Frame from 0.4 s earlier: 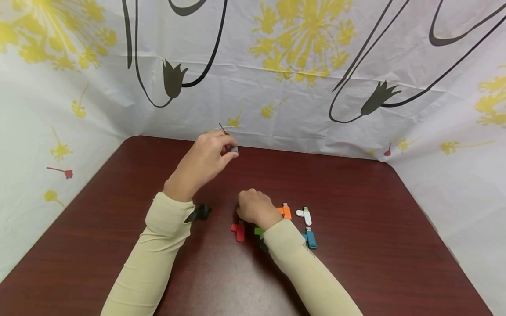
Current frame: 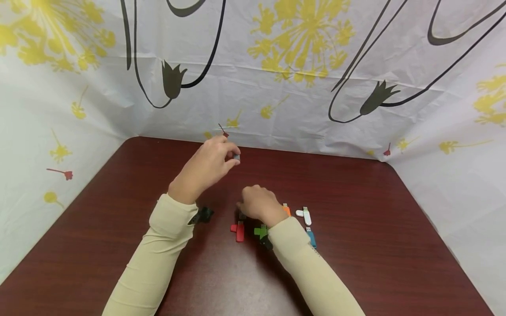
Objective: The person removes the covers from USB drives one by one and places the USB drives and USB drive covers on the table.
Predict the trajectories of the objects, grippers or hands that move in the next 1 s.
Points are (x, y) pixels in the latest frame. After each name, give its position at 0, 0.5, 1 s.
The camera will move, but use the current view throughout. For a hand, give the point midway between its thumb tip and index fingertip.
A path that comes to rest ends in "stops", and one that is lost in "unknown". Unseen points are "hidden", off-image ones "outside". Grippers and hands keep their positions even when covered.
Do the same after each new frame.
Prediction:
gray USB drive cover: (236, 157) (236, 186) hidden
left hand: (244, 161) (240, 190) (241, 210)
right hand: (248, 208) (277, 180) (295, 170)

